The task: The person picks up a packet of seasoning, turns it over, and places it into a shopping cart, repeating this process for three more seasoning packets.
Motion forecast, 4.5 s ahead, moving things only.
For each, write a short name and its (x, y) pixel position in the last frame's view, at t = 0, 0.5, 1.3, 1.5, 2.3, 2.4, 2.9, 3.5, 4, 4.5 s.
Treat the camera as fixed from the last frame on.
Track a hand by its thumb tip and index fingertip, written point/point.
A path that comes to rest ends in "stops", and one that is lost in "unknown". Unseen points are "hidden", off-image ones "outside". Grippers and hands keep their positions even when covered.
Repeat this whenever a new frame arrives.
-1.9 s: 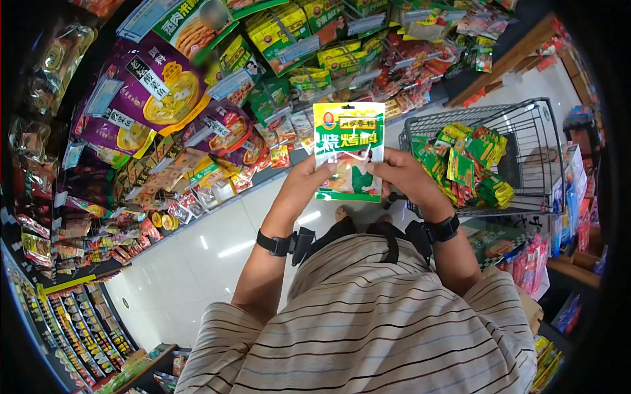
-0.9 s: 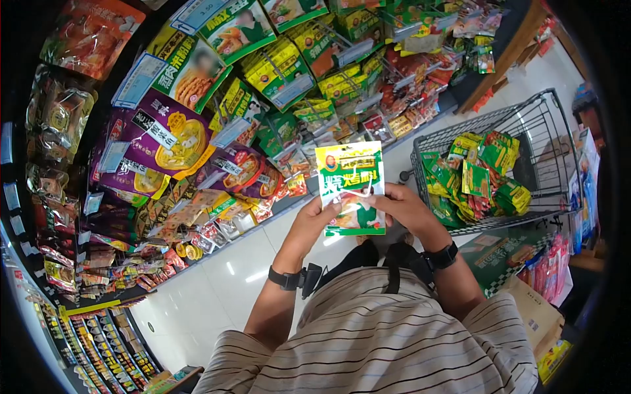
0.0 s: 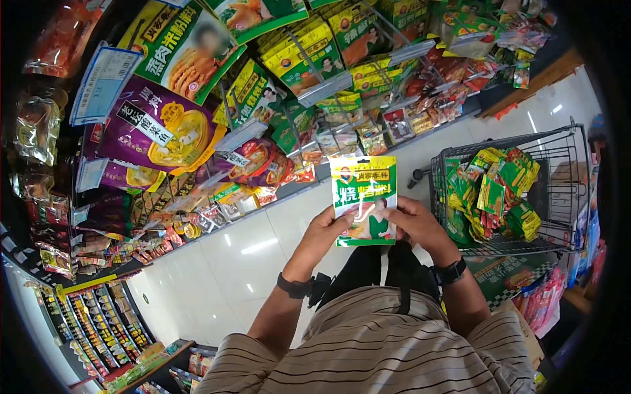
green and yellow barbecue seasoning packet: (364, 201) (349, 177) (347, 175) (349, 175) (345, 178) (341, 180) (325, 195) (345, 198) (367, 197) (442, 121)
left hand: (353, 216)/(358, 208) (335, 195)/(342, 188) (335, 194)/(339, 184) (338, 193)/(342, 183) (331, 201)/(337, 187) (327, 205)/(332, 189) (303, 220)/(310, 201) (314, 233)/(322, 210) (334, 241)/(343, 211) (404, 166)/(400, 141)
right hand: (384, 212)/(380, 213) (376, 184)/(376, 192) (376, 182)/(377, 191) (377, 184)/(379, 191) (382, 190)/(382, 195) (380, 193)/(384, 199) (369, 207)/(373, 214) (392, 221)/(387, 222) (422, 218)/(410, 216) (486, 140)/(472, 156)

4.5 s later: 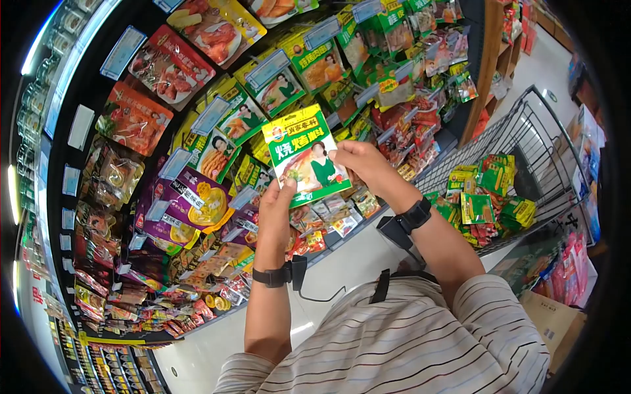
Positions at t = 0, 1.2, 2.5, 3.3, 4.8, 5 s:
green and yellow barbecue seasoning packet: (306, 156) (296, 138) (273, 146) (276, 150) (276, 123) (277, 107)
blue price tag holder: (266, 70) (266, 70) (266, 70) (266, 70) (285, 61) (290, 58)
left hand: (291, 180)/(298, 173) (285, 156)/(287, 146) (256, 154)/(273, 148) (290, 153)/(306, 156) (262, 136)/(267, 128) (262, 125)/(268, 121)
right hand: (331, 153)/(336, 165) (324, 137)/(332, 145) (289, 82)/(287, 80) (286, 127)/(291, 134) (284, 45)/(277, 55) (286, 45)/(277, 55)

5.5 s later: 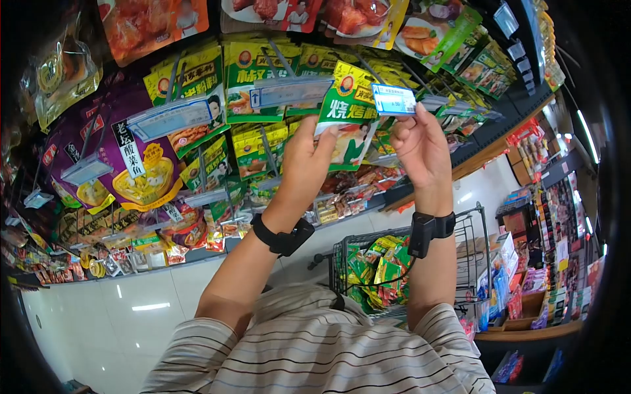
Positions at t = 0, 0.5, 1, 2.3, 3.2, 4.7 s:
green and yellow barbecue seasoning packet: (348, 116) (339, 111) (316, 81) (327, 95) stops
blue price tag holder: (394, 100) (388, 101) (358, 89) hidden hidden hidden
left hand: (336, 128)/(332, 120) (327, 122)/(323, 118) (312, 109)/(301, 101) (325, 293)/(320, 289) (370, 327)/(365, 327) (364, 310)/(359, 308)
right hand: (425, 107)/(409, 103) (422, 111)/(406, 107) (413, 184)/(390, 175) (430, 274)/(424, 273) (406, 262)/(400, 262) (395, 245)/(395, 239)

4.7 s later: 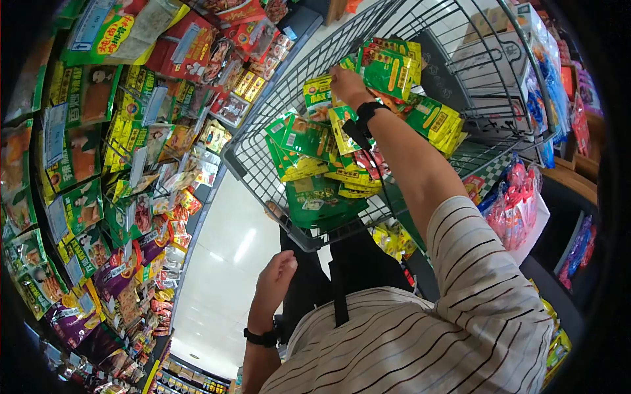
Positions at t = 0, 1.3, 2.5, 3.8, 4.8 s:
green and yellow pepper salt packet: (321, 95) (239, 234) (165, 282) (142, 316) (144, 310)
left hand: (293, 264)/(292, 254) (237, 268)/(239, 235) (153, 313)/(155, 298) (139, 329)/(151, 329) (142, 325)/(155, 321)
right hand: (335, 82)/(332, 71) (205, 264)/(210, 241) (176, 306)/(170, 289) (185, 380)/(171, 371) (183, 374)/(177, 362)

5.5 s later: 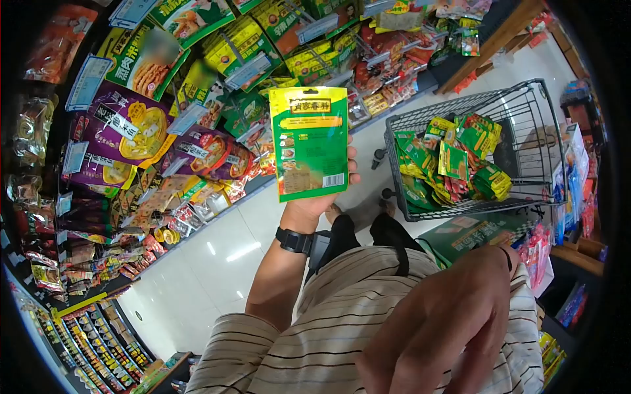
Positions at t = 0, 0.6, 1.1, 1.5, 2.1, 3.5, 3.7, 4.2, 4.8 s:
green and yellow pepper salt packet: (311, 143) (311, 159) (299, 162) (274, 164) (265, 153) (235, 148) (228, 143) (224, 126) (230, 114)
left hand: (306, 141)/(346, 136) (302, 157)/(316, 158) (289, 160)/(299, 162) (269, 166)/(278, 163) (252, 158)/(260, 147) (208, 166)/(212, 149) (198, 161)/(205, 148) (208, 162)/(209, 143) (212, 148)/(212, 127)

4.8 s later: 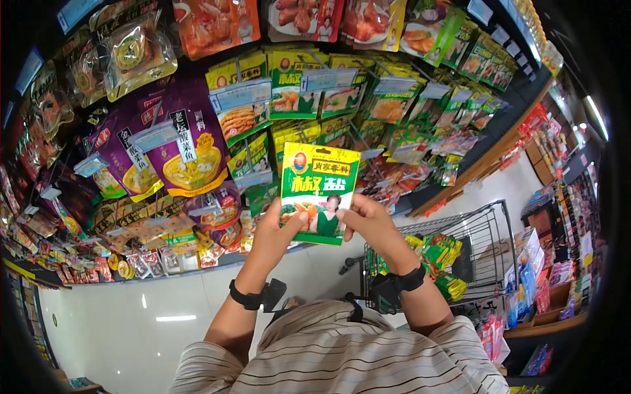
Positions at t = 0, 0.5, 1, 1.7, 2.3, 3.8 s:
green and yellow pepper salt packet: (317, 194) (296, 155) (299, 140) (321, 114) (302, 105) (417, 125)
blue price tag holder: (328, 79) (328, 79) (331, 82) (339, 70) (336, 81) (421, 100)
left hand: (306, 212)/(303, 197) (278, 170)/(281, 161) (279, 155)/(282, 148) (297, 132)/(296, 129) (287, 111)/(280, 108) (406, 267)/(401, 265)
right hand: (339, 212)/(333, 206) (358, 125)/(354, 113) (369, 81)/(347, 76) (383, 72)/(358, 64) (377, 88)/(354, 80) (453, 267)/(446, 266)

